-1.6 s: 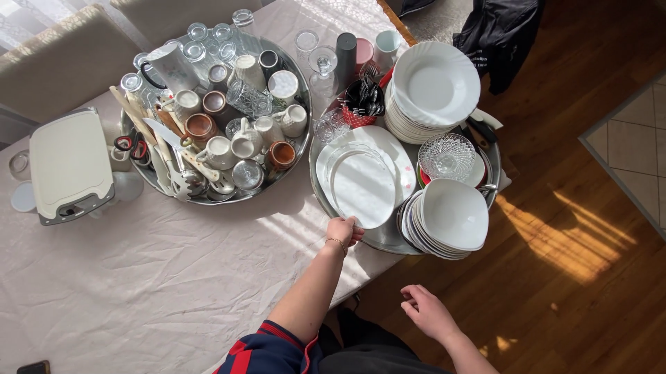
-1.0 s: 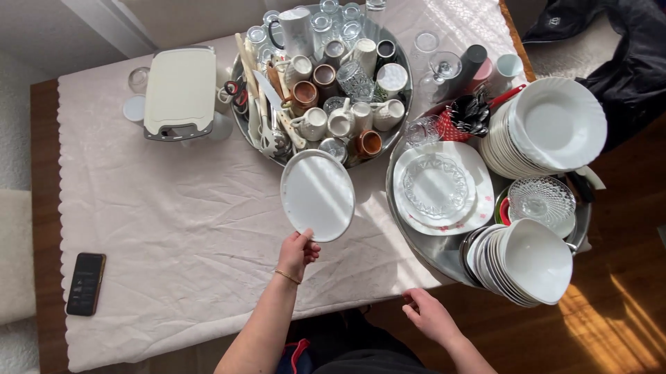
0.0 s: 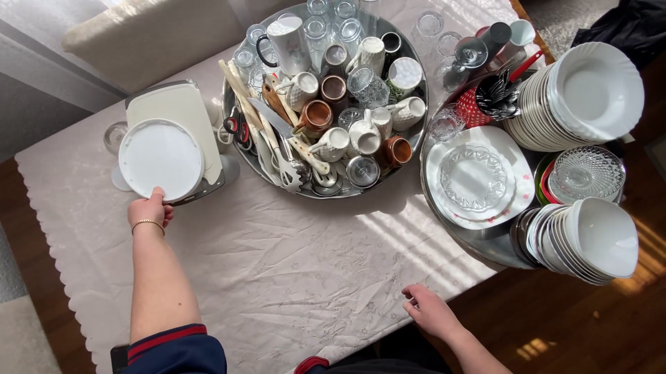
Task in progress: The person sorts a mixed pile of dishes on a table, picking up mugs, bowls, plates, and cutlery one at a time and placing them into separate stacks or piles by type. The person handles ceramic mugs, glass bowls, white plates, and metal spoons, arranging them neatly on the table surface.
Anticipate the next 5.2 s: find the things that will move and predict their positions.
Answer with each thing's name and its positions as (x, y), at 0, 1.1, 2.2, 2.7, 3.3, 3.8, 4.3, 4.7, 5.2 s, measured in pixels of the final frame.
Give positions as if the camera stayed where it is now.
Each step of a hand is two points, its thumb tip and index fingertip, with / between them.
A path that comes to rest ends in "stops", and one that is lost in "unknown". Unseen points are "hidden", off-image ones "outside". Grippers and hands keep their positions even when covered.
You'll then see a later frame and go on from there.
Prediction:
square white bowl: (606, 237) (606, 237) (598, 238) (599, 239) (617, 242) (613, 258) (473, 289) (370, 290) (256, 233)
left hand: (160, 192)/(164, 204) (450, 257)/(446, 263) (540, 219)/(524, 210) (550, 228)/(539, 212) (569, 240)/(552, 209) (534, 240)/(528, 217) (437, 282)/(422, 266) (343, 291)/(337, 275) (241, 239)/(241, 231)
right hand: (405, 303)/(403, 295) (517, 315)/(509, 307) (604, 249)/(603, 236) (596, 247)/(605, 236) (613, 250)/(623, 237) (617, 261)/(634, 236) (490, 271)/(485, 249) (408, 291)/(401, 260) (373, 288)/(367, 262)

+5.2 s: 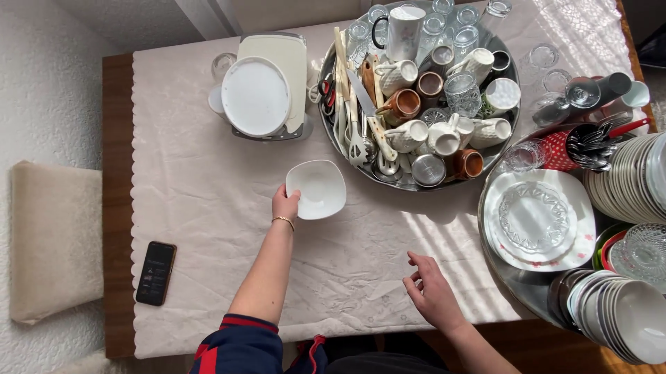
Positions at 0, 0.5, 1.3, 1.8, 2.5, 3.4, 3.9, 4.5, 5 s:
square white bowl: (315, 190) (242, 169) (183, 95) stops
round off-white bowl: (641, 320) (641, 320) (641, 320) (641, 320) (641, 320) (636, 318) (642, 321) outside (607, 335)
left hand: (296, 193)/(298, 187) (229, 178)/(226, 174) (192, 116)/(191, 115) (207, 147)/(210, 147) (384, 243)/(386, 244) (591, 296)/(567, 291) (591, 295)/(567, 289) (625, 308)/(595, 305) (542, 305)/(531, 294)
right hand: (406, 280)/(407, 255) (411, 282)/(413, 261) (399, 268)/(402, 249) (396, 267)/(397, 252) (474, 296)/(471, 281) (643, 332)/(648, 331) (648, 334)/(656, 332) (665, 334)/(665, 339) (607, 312)/(620, 324)

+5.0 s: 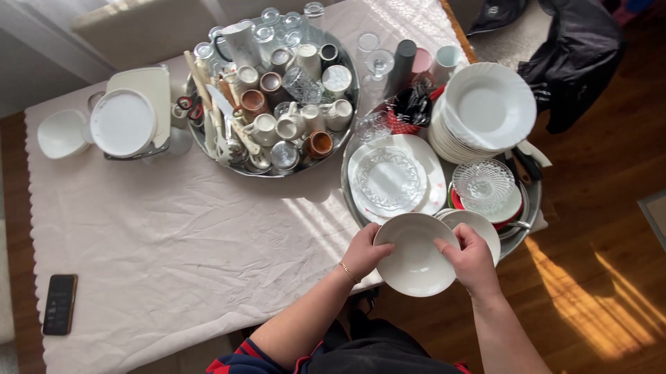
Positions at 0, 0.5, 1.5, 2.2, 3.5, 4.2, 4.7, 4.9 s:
round off-white bowl: (416, 255) (276, 255) (41, 146) (59, 133) stops
round off-white bowl: (475, 231) (475, 231) (475, 231) (475, 231) (475, 231) (463, 244) stops
left hand: (392, 249)/(388, 242) (271, 263)/(275, 259) (52, 166)/(57, 167) (61, 149)/(68, 156) (299, 224)/(298, 231) (425, 239)/(417, 246) stops
right hand: (436, 240)/(449, 248) (307, 250)/(314, 244) (269, 246)/(275, 242) (276, 250)/(281, 244) (372, 259)/(375, 256) (479, 258)/(494, 258) stops

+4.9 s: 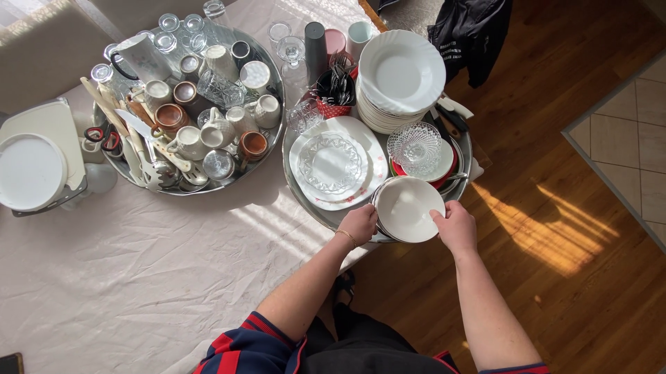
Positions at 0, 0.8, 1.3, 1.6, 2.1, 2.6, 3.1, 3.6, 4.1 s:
round off-white bowl: (410, 209) (386, 217) (318, 242) (258, 254) (117, 273) outside outside outside outside
left hand: (377, 215)/(376, 223) (365, 217)/(366, 215) (307, 249)/(305, 243) (249, 265)/(248, 261) (118, 290)/(127, 286) outside outside outside (66, 243)/(73, 250)
right hand: (431, 214)/(439, 214) (413, 223)/(413, 218) (336, 247)/(346, 240) (288, 261)/(290, 239) (239, 269)/(239, 255) (229, 258)/(232, 249) (247, 258)/(252, 249) (238, 255)/(244, 246) (246, 262)/(251, 253)

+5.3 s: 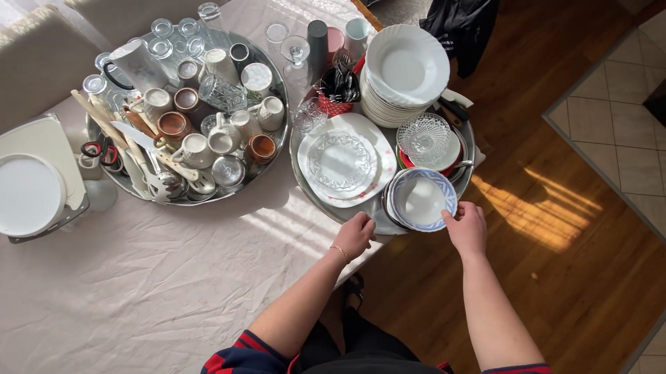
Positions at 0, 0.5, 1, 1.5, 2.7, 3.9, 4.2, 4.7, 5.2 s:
blue-patterned bowl: (424, 199) (424, 197) (469, 203) (475, 203) (421, 198) (388, 202) (218, 249) (81, 285) (29, 273)
round off-white bowl: hidden hidden (410, 199) (416, 198) (309, 225) (168, 293) (62, 333) outside outside
left hand: (374, 224)/(373, 230) (394, 202)/(387, 211) (390, 202)/(378, 205) (394, 202)/(383, 205) (286, 237)/(288, 243) (160, 315)/(165, 317) (67, 358)/(72, 356) outside outside
right hand: (441, 214)/(458, 207) (447, 203)/(455, 198) (491, 213)/(497, 209) (495, 216)/(502, 214) (438, 208)/(451, 200) (413, 203)/(415, 200) (243, 236)/(248, 236) (103, 267)/(112, 265) (49, 260)/(61, 256)

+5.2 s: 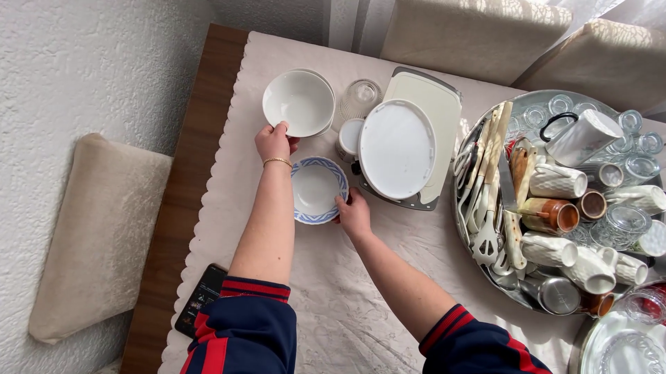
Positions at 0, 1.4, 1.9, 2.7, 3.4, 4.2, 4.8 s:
blue-patterned bowl: (316, 190) (297, 173) stops
scalloped white bowl: outside outside outside outside outside outside (451, 347)
left hand: (285, 126)/(285, 129) (404, 311)/(402, 327) outside outside outside outside (411, 371)/(410, 335)
right hand: (338, 196)/(342, 196) (466, 372)/(460, 366) outside outside outside outside (493, 355)/(494, 339)

